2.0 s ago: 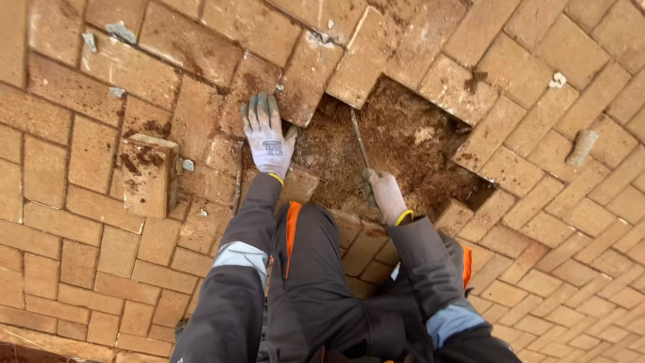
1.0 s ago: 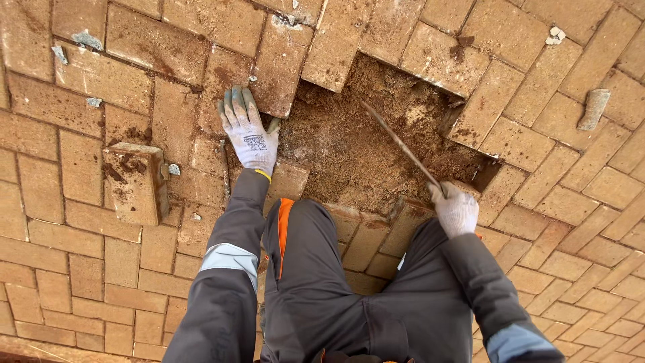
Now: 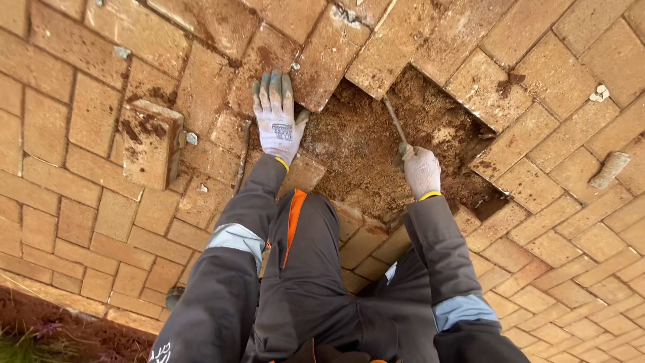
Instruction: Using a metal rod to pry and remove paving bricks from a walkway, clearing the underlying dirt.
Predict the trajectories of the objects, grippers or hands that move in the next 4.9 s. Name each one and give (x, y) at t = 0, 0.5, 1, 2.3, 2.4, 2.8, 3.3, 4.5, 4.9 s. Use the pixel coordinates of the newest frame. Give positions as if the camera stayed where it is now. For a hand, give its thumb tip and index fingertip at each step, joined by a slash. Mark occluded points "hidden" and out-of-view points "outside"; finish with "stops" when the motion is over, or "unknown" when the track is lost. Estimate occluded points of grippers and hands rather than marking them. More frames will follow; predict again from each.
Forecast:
metal rod: (396, 123) (415, 135) (343, 119) (345, 119) (351, 115) (351, 122) (342, 119) hidden outside
left hand: (310, 114)/(289, 81) (282, 107)/(279, 79) (290, 105)/(276, 83) (306, 137)/(295, 128) (305, 140)/(296, 131) (304, 140)/(296, 133) (304, 135)/(296, 128) (299, 85)/(299, 71) (320, 80)/(285, 67)
right hand: (400, 149)/(399, 168) (431, 175)/(432, 179) (345, 132)/(352, 139) (347, 134)/(360, 144) (351, 131)/(362, 139) (353, 136)/(368, 138) (347, 137)/(356, 145) unknown

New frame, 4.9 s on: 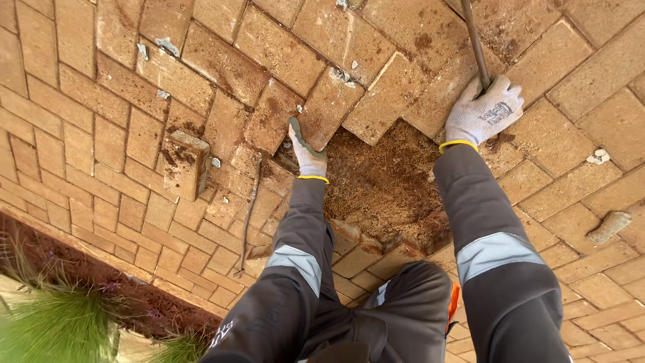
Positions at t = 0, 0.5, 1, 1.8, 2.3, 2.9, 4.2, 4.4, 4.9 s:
metal rod: (474, 40) (475, 36) (475, 32) (466, 36) (469, 38) (464, 41) (470, 46) (479, 56) (481, 77)
paving brick with mortar patch: (329, 107) (330, 105) (326, 103) (324, 120) (322, 120) (322, 124) (377, 45) (304, 119) (232, 243)
left hand: (319, 124)/(289, 112) (285, 120)/(280, 117) (279, 126)/(283, 126) (285, 129)/(296, 135) (299, 121)/(281, 131) (298, 136)/(295, 128) (381, 84)/(334, 30) (311, 148)/(270, 109) (244, 256)/(208, 235)

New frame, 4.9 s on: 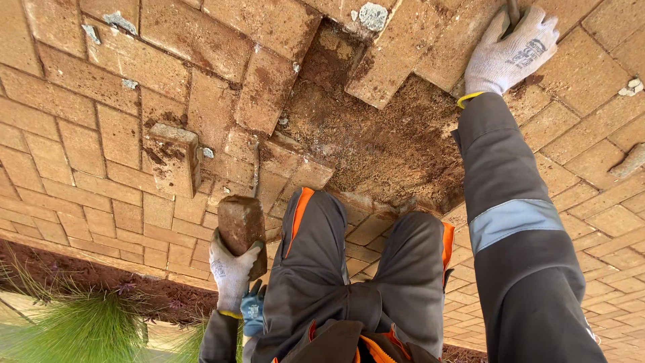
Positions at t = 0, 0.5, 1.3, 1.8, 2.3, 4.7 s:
metal rod: (513, 10) (562, 89) (403, 128) (398, 135) (399, 123) (381, 112)
paving brick with mortar patch: (243, 234) (481, 157) (529, 211) stops
left hand: (261, 249)/(217, 233) (479, 236)/(452, 187) (399, 105)/(345, 64) (389, 102)/(347, 54) unknown
right hand: (511, 12)/(533, 17) (550, 108)/(541, 102) (411, 160)/(405, 161) (408, 160)/(401, 166) (414, 141)/(404, 164) (382, 164)/(387, 173)

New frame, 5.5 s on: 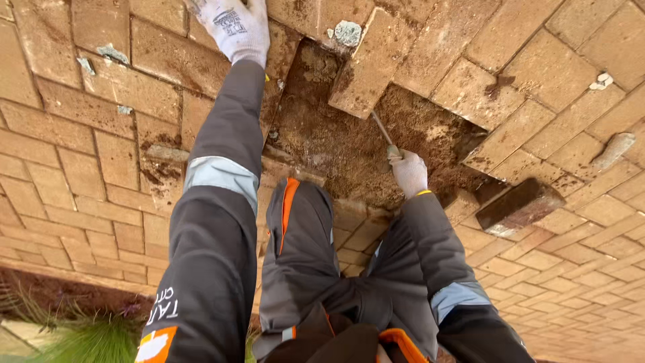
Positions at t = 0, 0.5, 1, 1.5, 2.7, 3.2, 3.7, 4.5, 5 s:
metal rod: (383, 131) (386, 136) (396, 148) (449, 202) (385, 142) (399, 172) (416, 180) (396, 185) (311, 135)
right hand: (391, 170)/(398, 186) (398, 162)/(400, 179) (415, 164)/(416, 176) (464, 253)/(458, 266) (365, 190)/(360, 186) (394, 212)/(380, 218) (420, 243)/(419, 252) (430, 228)/(434, 238) (331, 154)/(334, 168)

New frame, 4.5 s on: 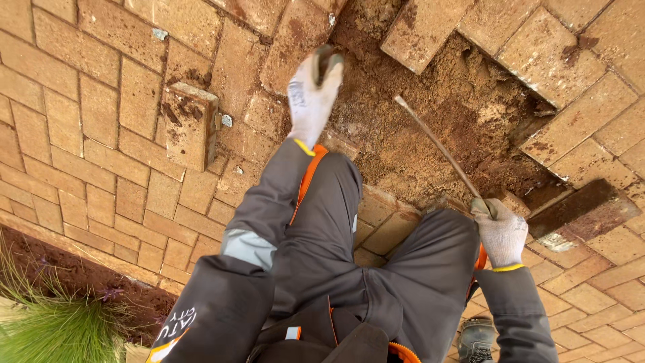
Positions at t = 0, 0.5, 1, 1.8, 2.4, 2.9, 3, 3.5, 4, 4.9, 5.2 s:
metal rod: (441, 151) (357, 71) (367, 66) (358, 82) (338, 54) (344, 63) (344, 47) (341, 52) (338, 61) (335, 70) (346, 59)
paving brick with dirt spot: (294, 42) (294, 42) (305, 36) (311, 38) (304, 46) (300, 58) (301, 56) (308, 42) (309, 48) (305, 58) (306, 49)
left hand: (343, 66)/(337, 55) (287, 58)/(245, 27) (330, 78)/(270, 34) (342, 54)/(300, 5) (353, 23)/outside (343, 49)/outside (342, 42)/outside (344, 44)/(289, 4) (347, 46)/(287, 3) (340, 53)/(281, 11) (310, 63)/(268, 36)
right hand: (477, 203)/(480, 216) (376, 97)/(376, 114) (391, 103)/(392, 117) (371, 111)/(374, 126) (337, 53)/(340, 72) (345, 71)/(350, 82) (343, 55)/(347, 63) (342, 63)/(341, 80) (345, 70)/(336, 78) (338, 65)/(338, 86) (350, 90)/(347, 94)

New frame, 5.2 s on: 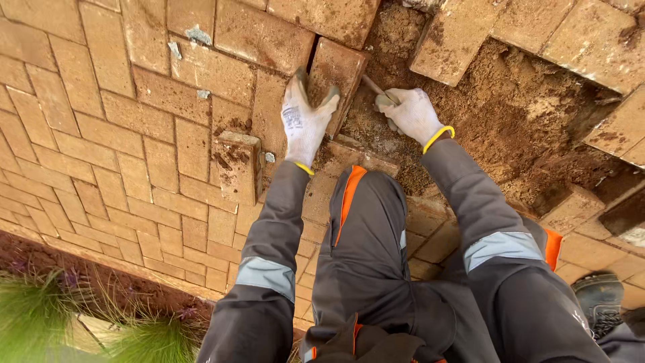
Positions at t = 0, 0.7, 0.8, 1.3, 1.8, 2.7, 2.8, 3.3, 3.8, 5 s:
metal rod: (374, 87) (402, 106) (409, 105) (435, 137) (445, 141) (395, 77) (389, 75) (445, 154) (431, 149) (379, 107)
paving brick with dirt spot: (334, 85) (367, 107) (367, 104) (606, 166) outside stops
tan paving brick: (324, 18) (324, 18) (324, 18) (324, 18) (324, 18) (331, 16) (331, 7) (354, 28) outside (549, 197)
left hand: (341, 100)/(297, 82) (390, 91)/(325, 82) (385, 104)/(324, 92) (618, 162)/(551, 139) (441, 109)/(433, 87) (316, 36)/(325, 21) (307, 29)/(319, 10) (338, 59)/(350, 41) outside/(617, 213) (280, 72)/(230, 58)
right hand: (383, 115)/(380, 119) (414, 115)/(418, 128) (423, 129)/(425, 139) (505, 215)/(513, 202) (481, 207)/(476, 210) (417, 103)/(411, 120) (419, 116)/(408, 135) (485, 221)/(478, 223) (483, 270)/(500, 248) (430, 174)/(422, 181)

